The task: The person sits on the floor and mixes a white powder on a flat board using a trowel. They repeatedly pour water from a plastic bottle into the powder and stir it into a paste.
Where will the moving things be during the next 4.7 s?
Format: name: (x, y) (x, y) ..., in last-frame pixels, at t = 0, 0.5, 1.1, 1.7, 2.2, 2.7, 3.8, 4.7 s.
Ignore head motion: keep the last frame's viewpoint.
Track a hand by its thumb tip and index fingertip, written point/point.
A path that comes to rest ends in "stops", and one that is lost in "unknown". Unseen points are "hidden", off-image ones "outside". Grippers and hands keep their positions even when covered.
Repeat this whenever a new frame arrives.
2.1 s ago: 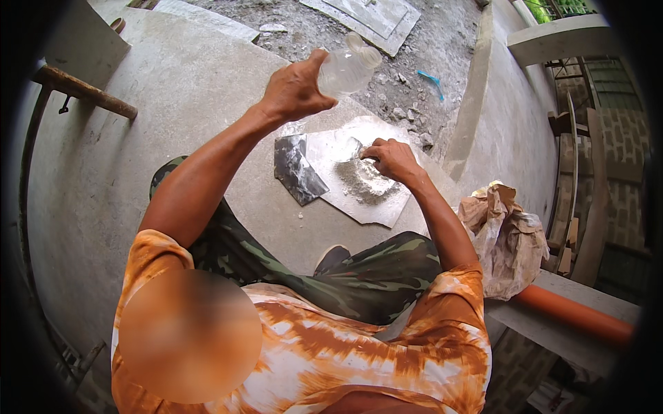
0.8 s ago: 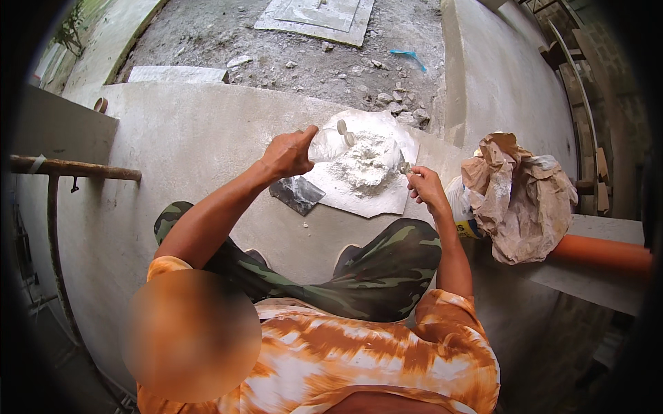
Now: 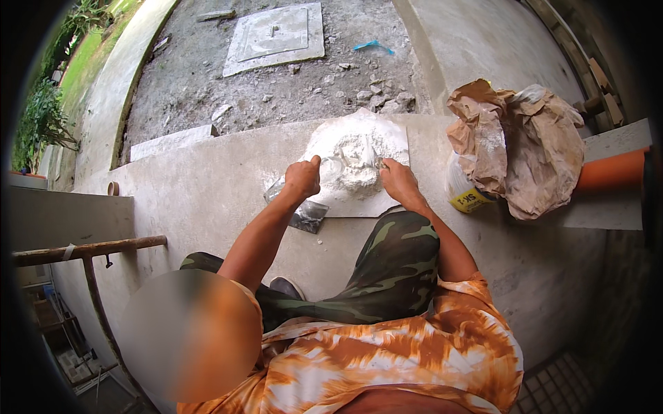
clear plastic bottle: (330, 169) (328, 165) (314, 153) (275, 152) (271, 143) (269, 140) (264, 137) (263, 136)
small metal trowel: (377, 161) (375, 158) (354, 166) (369, 156) (380, 144) (359, 146) (353, 155) (348, 173)
left hand: (313, 175)/(313, 166) (310, 172)/(309, 163) (304, 175)/(294, 148) (276, 182)/(259, 150) (267, 176)/(251, 146) (267, 176)/(251, 143) (261, 174)/(244, 142) (261, 169)/(243, 137)
right hand: (384, 169)/(387, 163) (381, 167)/(381, 162) (369, 174)/(369, 174) (383, 159)/(385, 160) (386, 145)/(393, 146) (371, 140)/(374, 138) (371, 146)/(361, 151) (358, 161)/(363, 156)

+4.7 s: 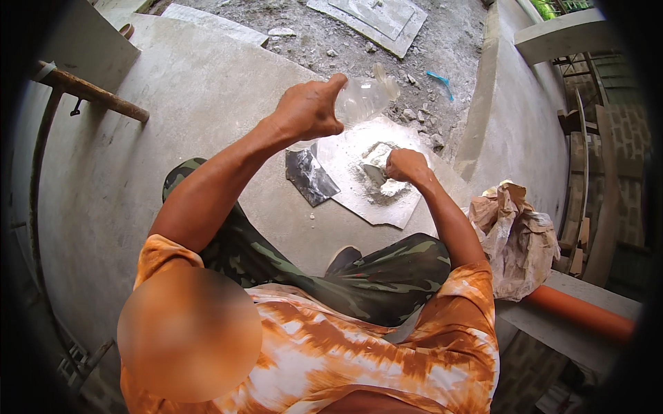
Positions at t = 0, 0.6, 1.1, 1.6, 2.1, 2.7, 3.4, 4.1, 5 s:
small metal trowel: (377, 174) (418, 172) (408, 173) (399, 166) (383, 171) (399, 156) (402, 153) (407, 149) (414, 141)
right hand: (394, 171)/(398, 169) (422, 170)/(427, 174) (415, 168)/(418, 173) (410, 164)/(412, 168) (397, 169)/(400, 168) (413, 157)/(411, 156) (419, 154)/(417, 151) (426, 145)/(428, 142) (426, 141)/(430, 141)

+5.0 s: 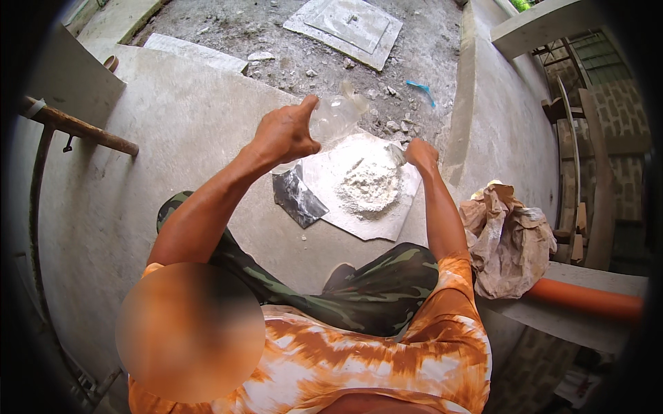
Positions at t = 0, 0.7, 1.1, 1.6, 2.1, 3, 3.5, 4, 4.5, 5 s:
clear plastic bottle: (336, 116) (337, 118) (337, 117) (340, 130) (339, 166) (342, 175) (341, 170) (322, 129) (314, 108) (309, 95)
small metal trowel: (397, 154) (380, 178) (380, 182) (391, 179) (371, 176) (386, 185) (384, 185) (376, 181) (375, 178) (383, 165)
left hand: (314, 146)/(312, 106) (314, 147)/(312, 108) (315, 147)/(314, 107) (317, 157)/(319, 121) (312, 186)/(316, 163) (325, 184)/(326, 175) (327, 180)/(327, 167) (318, 164)/(309, 123) (305, 144)/(291, 103) (302, 136)/(289, 95)
right hand: (409, 153)/(413, 152) (396, 185)/(390, 180) (394, 188)/(391, 187) (403, 178)/(405, 178) (381, 175)/(380, 169) (395, 180)/(392, 176) (394, 180)/(391, 176) (381, 178)/(381, 178) (378, 175)/(383, 180) (396, 166)/(400, 159)

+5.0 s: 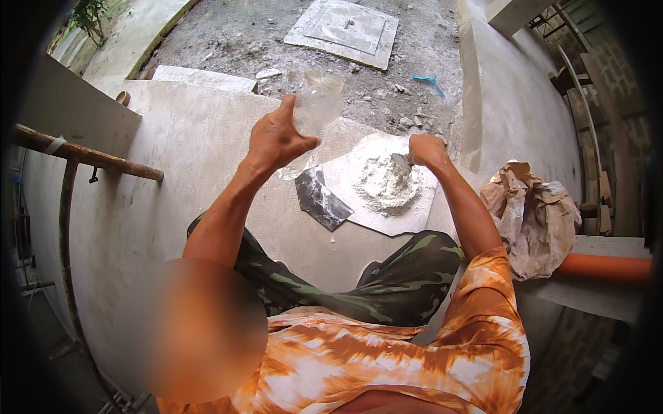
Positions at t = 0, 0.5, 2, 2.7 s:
clear plastic bottle: (317, 103) (321, 102) (310, 88) (314, 92)
small metal trowel: (401, 161) (390, 160) (389, 196) (410, 175)
left hand: (317, 142)/(299, 106) (318, 142)/(300, 106) (316, 122)/(295, 89) (317, 124)/(295, 89)
right hand: (413, 160)/(416, 153) (404, 157)/(405, 153) (409, 197)/(406, 195) (428, 173)/(428, 173)

